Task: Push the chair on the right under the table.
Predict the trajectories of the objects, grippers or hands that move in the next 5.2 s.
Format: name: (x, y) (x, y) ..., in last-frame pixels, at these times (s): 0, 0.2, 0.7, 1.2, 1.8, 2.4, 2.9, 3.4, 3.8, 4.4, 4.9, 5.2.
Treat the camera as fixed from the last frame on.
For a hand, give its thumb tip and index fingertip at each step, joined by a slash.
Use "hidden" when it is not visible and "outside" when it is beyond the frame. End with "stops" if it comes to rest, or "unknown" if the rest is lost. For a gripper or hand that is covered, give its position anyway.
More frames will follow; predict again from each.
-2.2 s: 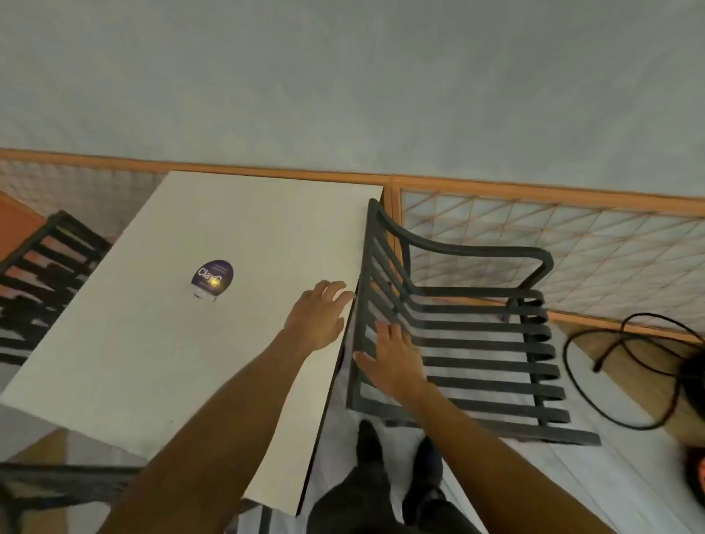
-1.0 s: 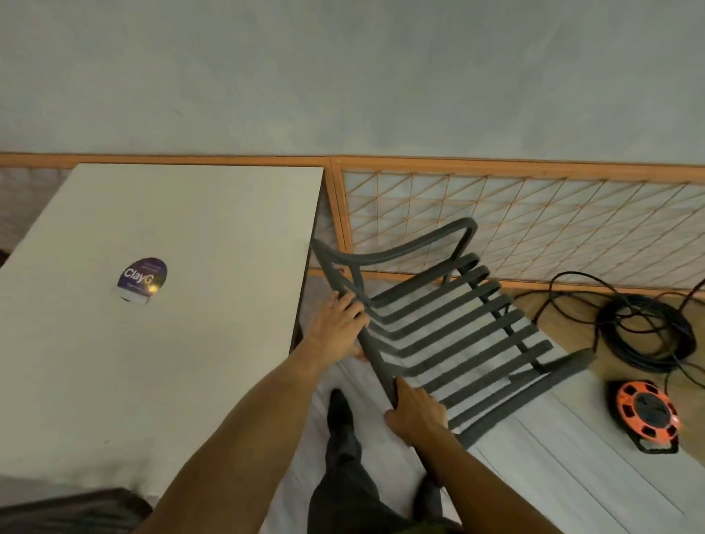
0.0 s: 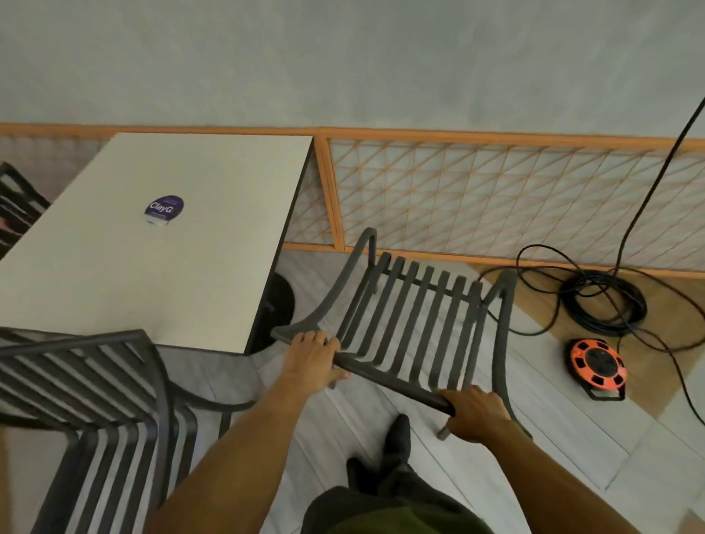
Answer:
dark gray slatted armchair: (405, 330) (397, 349) (392, 362) (418, 353) (403, 311) (380, 288) (364, 269) (343, 265) (325, 266) (318, 265) stops
left hand: (350, 371)/(335, 346) (355, 410)/(331, 378) (400, 457)/(361, 432) (465, 438)/(426, 433) (463, 361)/(428, 369) (452, 308)/(422, 332) (432, 275)/(409, 299) (410, 257)/(390, 286) (382, 250)/(369, 277) (373, 245)/(360, 274) (373, 246)/(357, 274) (373, 263)/(354, 275)
right hand: (443, 416)/(433, 397) (458, 434)/(449, 409) (502, 412)/(494, 398) (535, 376)/(522, 352) (507, 295)/(495, 280) (469, 246)/(454, 238) (444, 218)/(433, 214) (418, 207)/(406, 202) (392, 201)/(383, 195) (383, 210)/(365, 200) (380, 227)/(364, 220) (380, 229)/(361, 225)

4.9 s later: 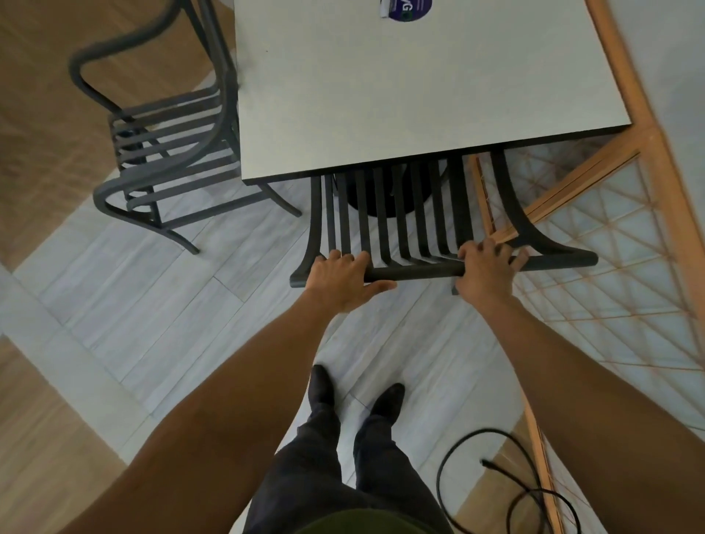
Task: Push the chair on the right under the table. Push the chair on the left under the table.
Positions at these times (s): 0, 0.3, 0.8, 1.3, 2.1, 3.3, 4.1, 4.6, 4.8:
dark gray slatted armchair: (401, 218) (397, 223) (166, 171) stops
dark gray slatted armchair: (182, 149) (182, 149) (182, 149) (182, 149) (182, 149) (182, 149) (192, 120) (155, 110) (129, 108)
left hand: (392, 283)/(362, 272) (371, 290)/(357, 269) (252, 315)/(241, 275) (93, 303)/(68, 272) (2, 142)/outside (176, 15)/(173, 12) (225, 47)/(216, 50) (142, 88)/(139, 81) (73, 100)/(77, 93)
right hand: (456, 286)/(462, 259) (440, 286)/(440, 257) (287, 287)/(282, 252) (133, 253)/(123, 219) (59, 87)/(57, 62) outside (194, 13)/(208, 14) (129, 43)/(149, 49) (75, 61)/(102, 68)

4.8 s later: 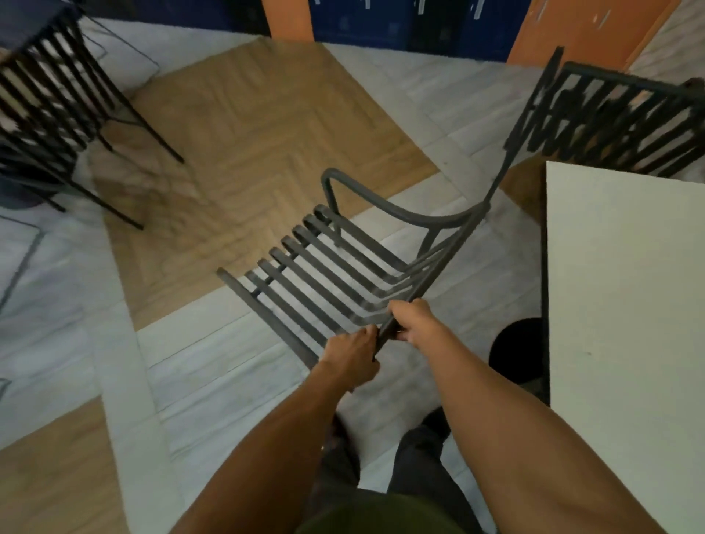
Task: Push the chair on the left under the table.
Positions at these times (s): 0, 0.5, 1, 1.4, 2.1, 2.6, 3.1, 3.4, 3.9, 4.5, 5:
dark gray slatted armchair: (352, 281) (289, 273) (279, 277) (281, 274) (293, 273) (316, 287) (327, 333) (326, 348) (303, 342) (276, 343) (269, 318)
left hand: (372, 355)/(372, 339) (227, 357)/(233, 340) (235, 353)/(218, 338) (262, 340)/(235, 338) (261, 338)/(232, 338) (237, 353)/(227, 328) (212, 392)/(224, 348) (193, 388)/(227, 337) (159, 331)/(210, 295) (157, 296)/(190, 281) (155, 271)/(197, 248)
right hand: (385, 308)/(397, 306) (260, 324)/(271, 323) (276, 324)/(293, 337) (309, 324)/(328, 310) (305, 332)/(333, 309) (280, 371)/(319, 364) (244, 427)/(290, 431) (218, 431)/(262, 445) (180, 377)/(209, 403) (150, 361)/(173, 393) (134, 330)/(161, 362)

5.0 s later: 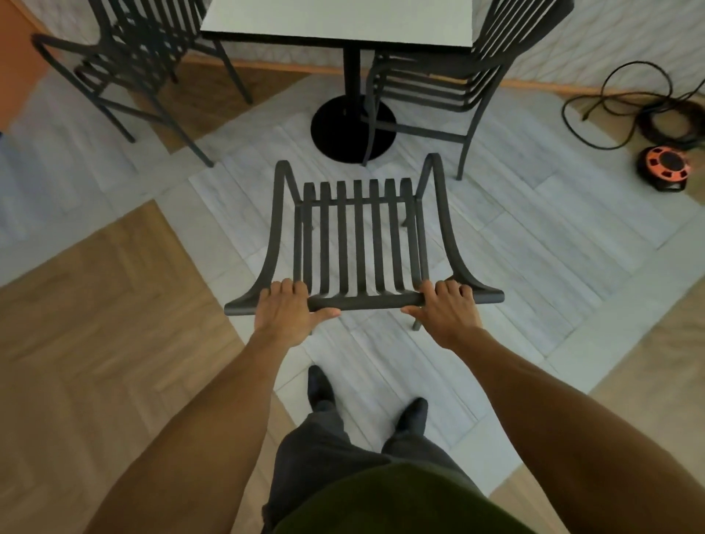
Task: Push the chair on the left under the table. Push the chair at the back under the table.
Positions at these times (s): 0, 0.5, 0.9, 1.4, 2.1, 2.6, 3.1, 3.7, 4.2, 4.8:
dark gray slatted armchair: (359, 242) (340, 222) (335, 199) (332, 176) (331, 162) (332, 160) (335, 141) stops
left hand: (339, 307)/(298, 298) (276, 264)/(257, 258) (265, 213)/(249, 215) (262, 165)/(247, 167) (260, 141)/(245, 146) (259, 143)/(249, 139) (213, 141)/(199, 116) (60, 130)/(30, 106) (32, 121)/(7, 101) (20, 54)/(6, 42)
right hand: (406, 304)/(425, 290) (342, 269)/(369, 262) (328, 218)/(356, 218) (321, 170)/(347, 173) (317, 152)/(340, 150) (310, 154)/(328, 151) (254, 126)/(262, 106) (99, 98)/(103, 74) (78, 100)/(84, 79) (59, 47)/(69, 32)

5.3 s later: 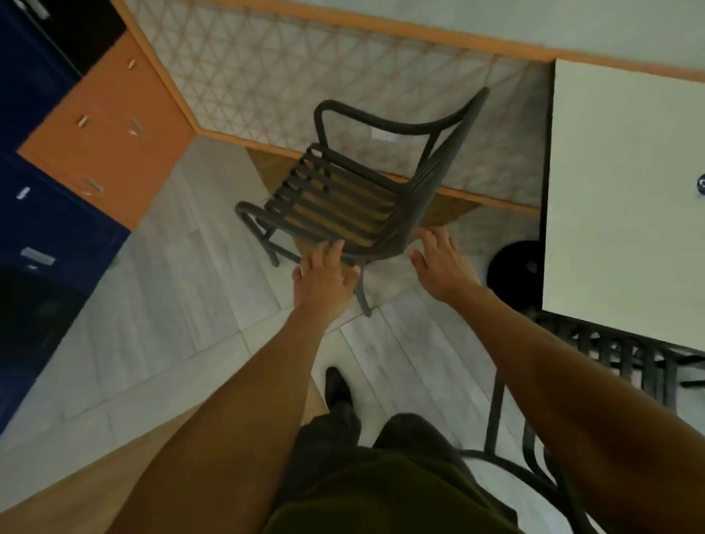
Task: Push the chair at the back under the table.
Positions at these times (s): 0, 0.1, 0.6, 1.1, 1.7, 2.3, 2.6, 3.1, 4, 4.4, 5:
dark gray slatted armchair: (358, 200) (358, 200) (362, 197) (360, 199) (350, 204) (329, 210) (340, 213) (348, 233) (325, 270) (320, 263) (349, 240)
left hand: (355, 265)/(339, 238) (367, 250)/(352, 223) (435, 211)/(415, 178) (437, 183)/(422, 199) (422, 200)/(404, 206) (341, 231)/(326, 231) (318, 251)/(307, 248) (287, 273)/(284, 263) (191, 313)/(197, 292) (171, 273)/(182, 256) (220, 199)/(231, 189)
right hand: (411, 248)/(415, 233) (419, 232)/(425, 217) (458, 189)/(460, 162) (444, 174)/(431, 164) (429, 182)/(424, 167) (370, 221)/(371, 207) (356, 244)/(364, 231) (337, 282)/(348, 271) (243, 344)/(287, 338) (215, 316)/(259, 327) (238, 248)/(271, 271)

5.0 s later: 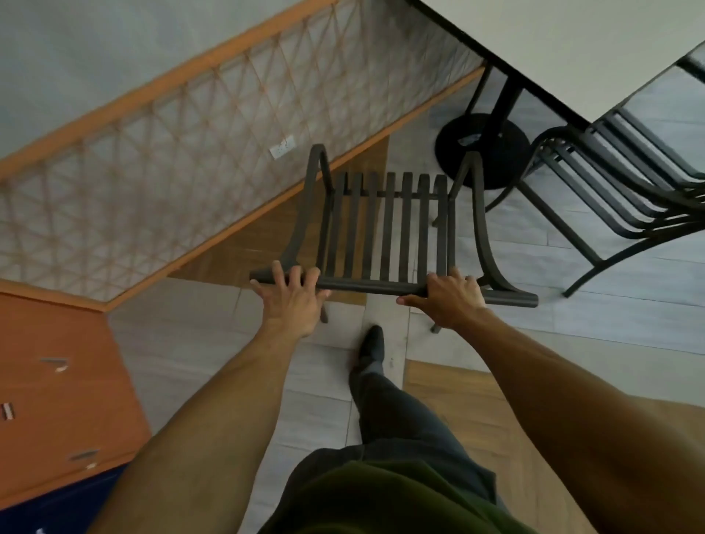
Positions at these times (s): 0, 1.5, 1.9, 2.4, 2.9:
dark gray slatted armchair: (388, 231) (393, 83) (411, 62) (436, 51) (436, 45)
left hand: (325, 286)/(313, 273) (325, 97)/(329, 90) (343, 73)/(348, 65) (365, 55)/(371, 46) (369, 48)/(378, 36)
right hand: (400, 298)/(431, 289) (365, 129)/(390, 148) (379, 104)/(406, 126) (402, 82)/(424, 104) (403, 76)/(427, 97)

